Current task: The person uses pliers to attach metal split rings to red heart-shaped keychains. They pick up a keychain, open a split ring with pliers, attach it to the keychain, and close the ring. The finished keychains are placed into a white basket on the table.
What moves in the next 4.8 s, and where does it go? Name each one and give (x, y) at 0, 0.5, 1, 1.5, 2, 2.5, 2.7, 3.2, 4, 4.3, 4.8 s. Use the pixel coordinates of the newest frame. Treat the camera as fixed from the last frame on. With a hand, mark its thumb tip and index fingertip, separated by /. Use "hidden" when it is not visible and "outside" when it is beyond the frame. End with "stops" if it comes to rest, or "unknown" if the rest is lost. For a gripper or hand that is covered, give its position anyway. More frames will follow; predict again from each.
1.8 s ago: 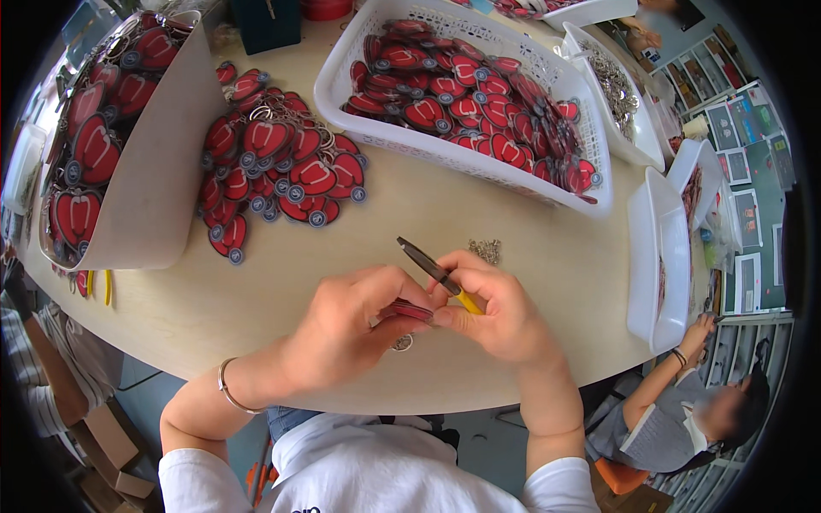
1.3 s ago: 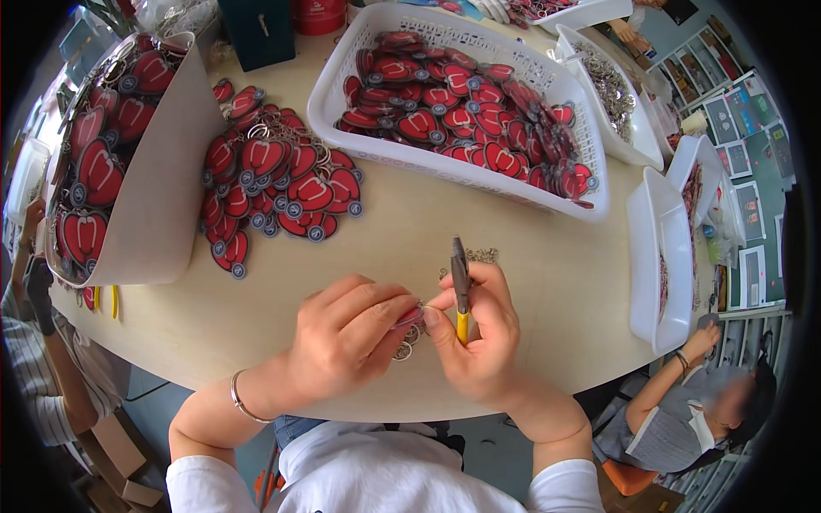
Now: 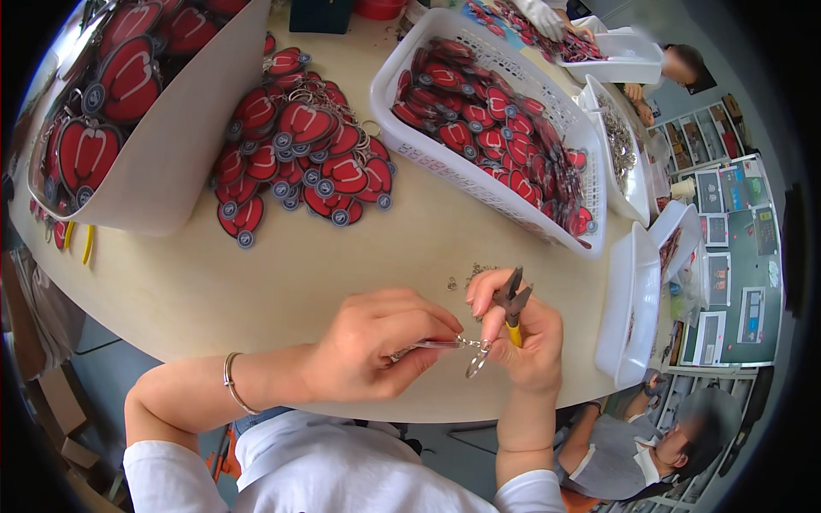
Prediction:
yellow-handled pliers: (512, 312) (516, 314) (517, 313) (523, 321) (490, 352) (457, 371) (456, 375) (454, 380) (569, 303) (540, 272) (452, 263)
red heart keychain charm: (431, 344) (442, 343) (444, 347) (441, 346) (398, 364) (390, 363) (388, 365) (386, 368) hidden hidden hidden
metal split ring with chain: (477, 360) (483, 369) (483, 366) (487, 374) (431, 359) (428, 347) (428, 345) (426, 347) hidden hidden hidden
left hand: (434, 350)/(449, 339) (442, 352)/(453, 339) (441, 355)/(452, 345) (435, 348)/(452, 336) (401, 350)/(417, 346) (397, 350)/(408, 349) (393, 353)/(409, 353) (388, 357)/(405, 356) (384, 143)/(396, 97) (435, 147)/(467, 132) (477, 111)/(466, 94)
right hand: (483, 361)/(479, 340) (496, 371)/(488, 349) (498, 370)/(488, 348) (502, 380)/(491, 357) (448, 373)/(483, 362) (439, 378)/(475, 378) (439, 383)/(474, 382) (442, 383)/(475, 385) (537, 302)/(537, 309) (513, 276)/(522, 279) (447, 289)/(456, 280)

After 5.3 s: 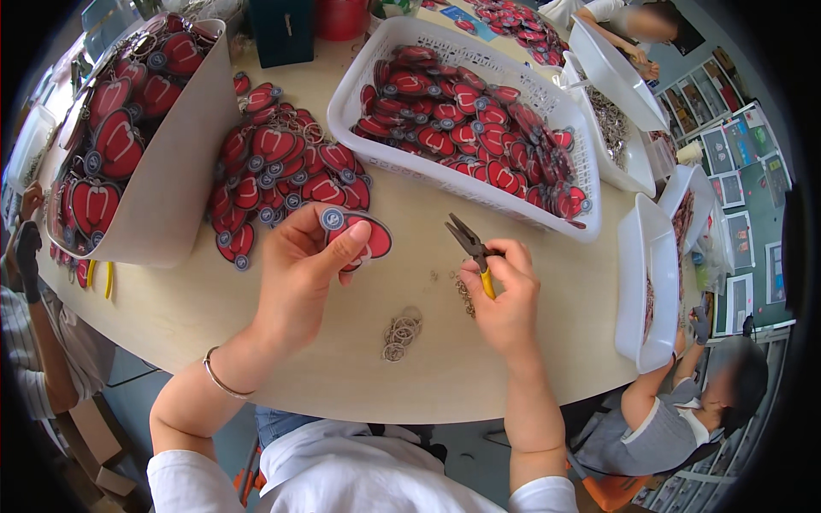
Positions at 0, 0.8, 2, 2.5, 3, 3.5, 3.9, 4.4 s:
yellow-handled pliers: (478, 255) (462, 277) (459, 298) (428, 286) (505, 272) (514, 279) (515, 283) (517, 302)
red heart keychain charm: (362, 240) (402, 290) (403, 318) (365, 269) (395, 295) (414, 322) (414, 323) (408, 321)
metal split ring with chain: hidden hidden hidden hidden (461, 304) (465, 317) (468, 320) (462, 343)
left hand: (364, 222)/(355, 230) (407, 290)/(403, 276) (400, 316)/(413, 302) (382, 274)/(382, 262) (415, 307)/(421, 297) (423, 331)/(432, 325) (425, 332)/(435, 325) (414, 327)/(426, 316)
right hand: (459, 277)/(472, 272) (433, 307)/(440, 303) (429, 318)/(444, 311) (421, 317)/(433, 305) (465, 299)/(472, 299) (472, 315)/(479, 311) (474, 319)/(481, 315) (469, 342)/(477, 333)

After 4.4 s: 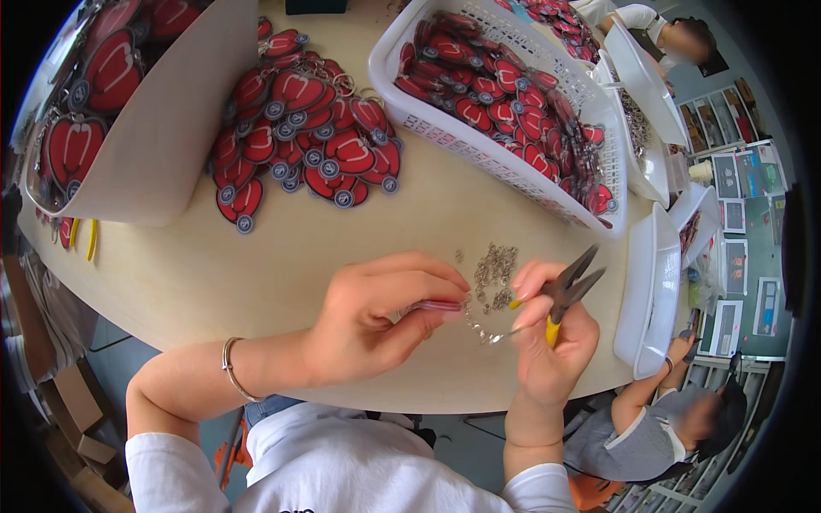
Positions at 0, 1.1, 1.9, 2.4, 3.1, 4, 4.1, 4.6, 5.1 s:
yellow-handled pliers: (559, 298) (476, 341) (469, 360) (468, 348) (526, 292) (444, 264) (446, 264) (505, 265) (490, 268)
red heart keychain charm: (435, 307) (388, 330) (387, 352) (385, 336) hidden hidden hidden (341, 148) (341, 148)
red heart keychain charm: hidden hidden hidden hidden hidden (417, 121) (406, 170) (441, 287) (434, 305)
metal split ring with chain: (495, 336) (433, 325) (436, 337) (431, 332) hidden hidden hidden hidden hidden
left hand: (441, 313)/(457, 302) (388, 308)/(427, 302) (419, 337)/(431, 323) (405, 316)/(424, 307) (461, 102)/(473, 84) (407, 128)/(401, 118) (401, 179)/(399, 154) (454, 297)/(449, 285) (436, 309)/(440, 299)
right hand: (509, 336)/(510, 325) (450, 352)/(490, 356) (452, 368)/(491, 374) (453, 355)/(487, 359) (502, 292)/(524, 309) (440, 288)/(452, 280) (440, 290)/(452, 281) (471, 300)/(477, 295) (462, 302)/(467, 300)

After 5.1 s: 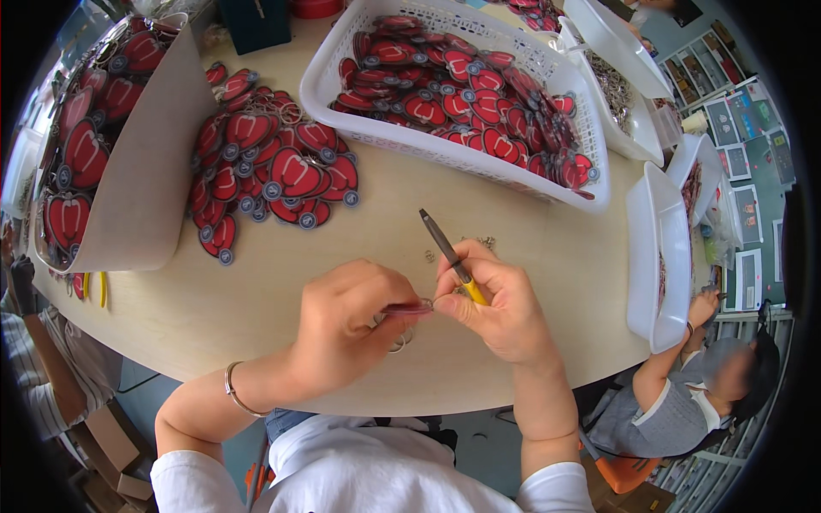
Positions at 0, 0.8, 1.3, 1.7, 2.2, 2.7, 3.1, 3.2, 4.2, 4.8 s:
yellow-handled pliers: (458, 264) (419, 283) (498, 259) (518, 263) (523, 267) (527, 275) (501, 325) (471, 332) (440, 360) (444, 340)
red heart keychain charm: (404, 309) (355, 268) (395, 294) (410, 308) (409, 308) (405, 307) (377, 333) (358, 345) (345, 368) (349, 350)
metal split ring with chain: hidden hidden (452, 292) (456, 303) (462, 307) (465, 314) (404, 322) (387, 328) (376, 348) (378, 331)
left hand: (410, 312)/(407, 303) (369, 269)/(369, 261) (402, 304)/(407, 290) (412, 315)/(422, 306) (414, 312)/(420, 307) (413, 312)/(416, 304) (384, 317)/(391, 305) (368, 328)/(371, 312) (365, 348)/(355, 335) (355, 342)/(357, 314)
right hand: (433, 302)/(439, 299) (422, 314)/(427, 296) (449, 295)/(468, 280) (456, 304)/(474, 291) (459, 309)/(477, 295) (460, 317)/(481, 301) (438, 347)/(469, 328) (426, 352)/(466, 341) (433, 372)/(457, 367) (429, 350)/(457, 346)

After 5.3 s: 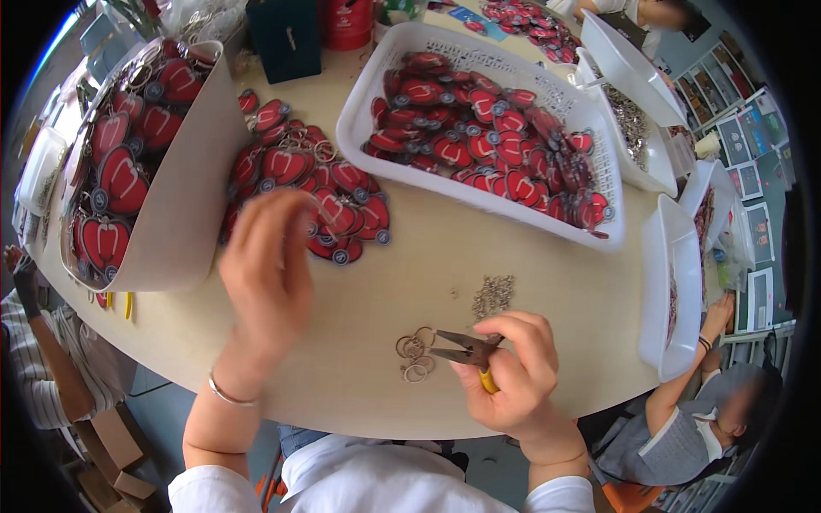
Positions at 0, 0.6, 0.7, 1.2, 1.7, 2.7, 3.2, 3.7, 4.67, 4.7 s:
yellow-handled pliers: (478, 353) (516, 284) (496, 277) (468, 307) (505, 290) (483, 298) (488, 326) (428, 315) (531, 322) (532, 322)
red heart keychain charm: (324, 276) (282, 178) stops
red heart keychain charm: hidden hidden hidden (407, 135) (427, 306) (432, 341) (436, 343) (339, 281) (447, 355) (447, 356)
left hand: (303, 222)/(303, 199) (497, 159)/(505, 122) (505, 157)/(510, 123) (407, 136)/(398, 128) (428, 312)/(424, 297) (439, 347)/(444, 333) (425, 345)/(438, 335) (359, 279)/(348, 270) (445, 360)/(446, 352) (446, 360)/(447, 353)
right hand: (454, 366)/(486, 367) (491, 304)/(506, 304) (484, 299)/(495, 292) (473, 327)/(480, 321) (479, 323)/(489, 316) (460, 336)/(465, 334) (456, 343)/(479, 341) (435, 342)/(442, 330) (477, 342)/(484, 337) (477, 343)/(485, 337)

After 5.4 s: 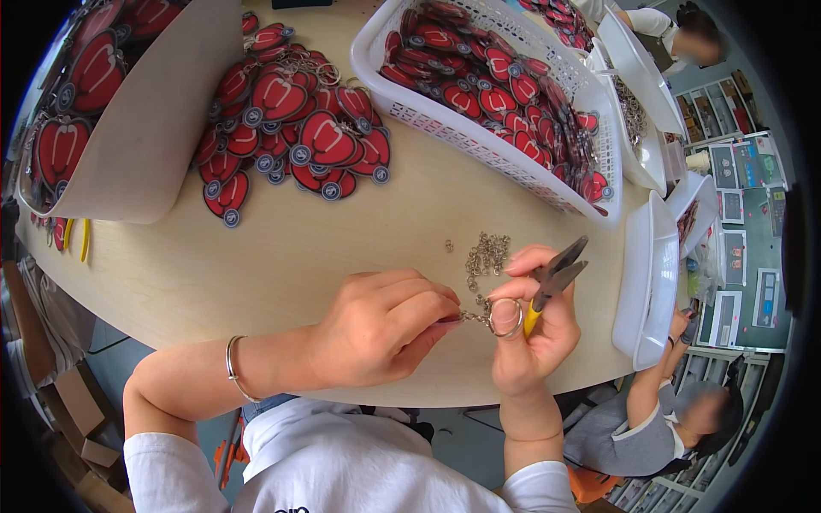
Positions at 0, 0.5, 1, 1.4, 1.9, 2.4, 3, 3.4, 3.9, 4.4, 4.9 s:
yellow-handled pliers: (548, 285) (555, 287) (557, 300) (555, 297) (551, 304) (563, 307) (570, 280) (573, 277) stops
red heart keychain charm: (444, 322) (447, 329) (452, 329) (452, 331) (452, 326) (449, 313) (476, 324) (477, 323) (481, 326) (480, 335) (483, 339)
metal split ring with chain: (504, 318) (512, 318) (511, 333) (510, 330) (505, 337) (517, 342) (534, 324) (540, 320) stops
left hand: (441, 323)/(448, 314) (435, 328)/(451, 317) (437, 329)/(452, 317) (437, 329)/(454, 317) (438, 326)/(454, 315) (440, 317)/(449, 310) (457, 329)/(467, 315) (459, 329)/(469, 312) (458, 330)/(468, 315) (456, 331)/(467, 320) (458, 336)/(469, 324)
right hand: (486, 305)/(490, 293) (495, 304)/(496, 296) (494, 318)/(495, 310) (492, 315)/(493, 308) (483, 325)/(489, 314) (497, 328)/(495, 320) (527, 313)/(510, 313) (537, 310)/(511, 309) (539, 309)/(511, 309) unknown

